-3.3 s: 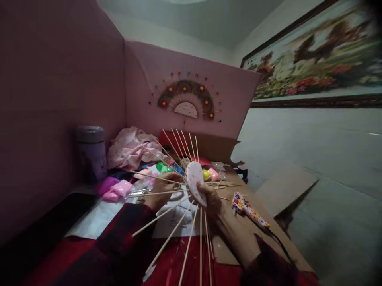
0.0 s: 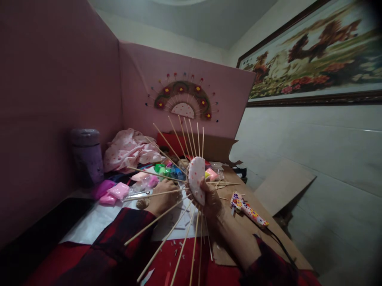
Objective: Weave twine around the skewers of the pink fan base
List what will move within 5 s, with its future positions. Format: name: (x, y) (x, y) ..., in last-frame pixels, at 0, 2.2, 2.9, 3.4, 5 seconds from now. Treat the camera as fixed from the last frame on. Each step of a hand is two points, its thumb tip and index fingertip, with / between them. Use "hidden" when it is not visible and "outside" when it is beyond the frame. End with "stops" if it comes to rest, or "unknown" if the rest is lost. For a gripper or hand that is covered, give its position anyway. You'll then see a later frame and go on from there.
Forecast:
pink semicircular fan base with skewers: (196, 180) (193, 184) (192, 184) (192, 186) (188, 193)
left hand: (178, 194)/(180, 197) (184, 178)/(182, 180) (180, 179)/(181, 178) (167, 170)/(170, 171) (129, 151)/(130, 147)
right hand: (201, 178)/(190, 178) (197, 174)/(190, 173) (197, 176)/(188, 176) (194, 186)/(188, 183) (208, 196)/(201, 197)

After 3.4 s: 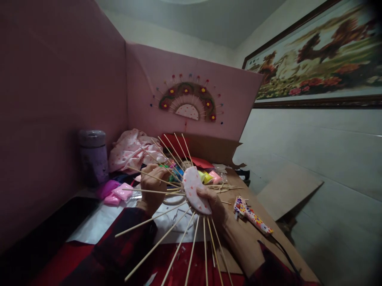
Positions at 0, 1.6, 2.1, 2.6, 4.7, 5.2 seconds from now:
pink semicircular fan base with skewers: (195, 190) (192, 198) (198, 193) (203, 183) (179, 182) (176, 179)
left hand: (171, 173)/(173, 174) (134, 153)/(135, 149) (168, 181)/(170, 184) (185, 196)/(184, 199) (178, 175)/(186, 174) (171, 170)/(182, 174)
right hand: (198, 190)/(191, 186) (212, 202)/(205, 202) (202, 192)/(194, 187) (209, 180)/(201, 175) unknown

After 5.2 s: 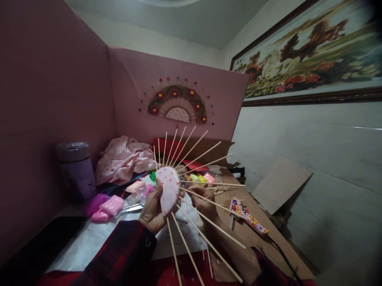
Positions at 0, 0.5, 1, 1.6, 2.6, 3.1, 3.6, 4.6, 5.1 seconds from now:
pink semicircular fan base with skewers: (168, 188) (160, 187) (156, 186) (154, 185) (157, 185) (151, 177) (141, 174) (146, 179) (161, 183)
small ball of brown twine: hidden hidden hidden (188, 212) (191, 215) (202, 216) (199, 230) stops
left hand: (163, 180)/(175, 183) (162, 181)/(166, 182) (156, 179)/(164, 178) (156, 177)/(164, 182) (159, 177)/(164, 183) (158, 179)/(161, 175) (152, 177)/(152, 172) (149, 173)/(155, 176) (164, 179)/(171, 187)

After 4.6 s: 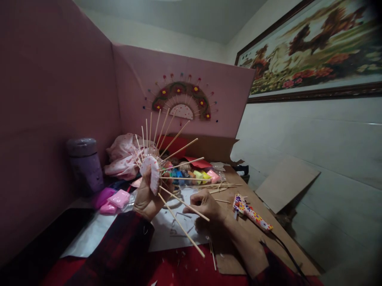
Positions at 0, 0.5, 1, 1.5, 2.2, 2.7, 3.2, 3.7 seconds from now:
pink semicircular fan base with skewers: (151, 173) (165, 177) (163, 176) (162, 179) (170, 163) (175, 153) (180, 157) (173, 148)
left hand: (154, 168)/(159, 171) (169, 174)/(175, 181) (170, 175)/(178, 179) (164, 173)/(171, 178) unknown
right hand: (183, 212)/(200, 212) (184, 210)/(187, 216) (180, 198)/(175, 195) (182, 202)/(186, 206) (187, 192)/(191, 198) (199, 181)/(200, 186) (191, 191)/(190, 192) (200, 185)/(199, 189)

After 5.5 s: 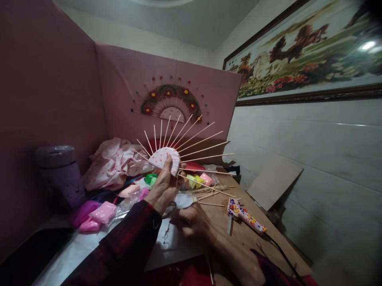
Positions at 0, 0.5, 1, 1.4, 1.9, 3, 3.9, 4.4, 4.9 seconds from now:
pink semicircular fan base with skewers: (166, 160) (170, 160) (168, 162) (171, 167) (172, 170) (181, 169) (186, 169) stops
left hand: (171, 155)/(178, 159) (175, 155)/(180, 163) (178, 158)/(181, 165) (181, 163)/(183, 167) (182, 166)/(184, 170) (190, 166)/(191, 171) (189, 165)/(195, 174) (190, 166)/(196, 176) (192, 169)/(196, 176)
right hand: (175, 222)/(175, 227) (197, 182)/(197, 188) (221, 203)/(210, 204) (193, 186)/(189, 176) (191, 189)/(188, 186) (194, 187)/(195, 191) (196, 190)/(194, 180) (195, 192)/(193, 184) (202, 186)/(202, 185)

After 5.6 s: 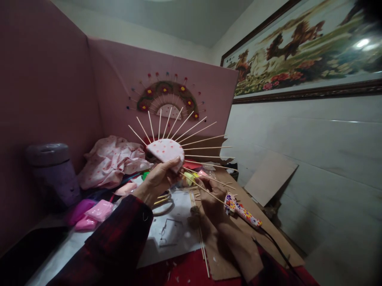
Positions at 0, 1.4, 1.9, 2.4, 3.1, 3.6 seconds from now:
pink semicircular fan base with skewers: (167, 153) (180, 156) (185, 158) (184, 157) (181, 155) (168, 154)
left hand: (180, 160)/(180, 160) (183, 159)/(185, 164) (190, 162)/(192, 169) (190, 163)/(192, 169) (185, 163)/(188, 163) (174, 160)/(175, 160)
right hand: (202, 180)/(200, 177) (198, 178)/(198, 178) (201, 176)/(202, 173) (203, 175)/(204, 172) (211, 172)/(208, 174) (216, 174)/(214, 172)

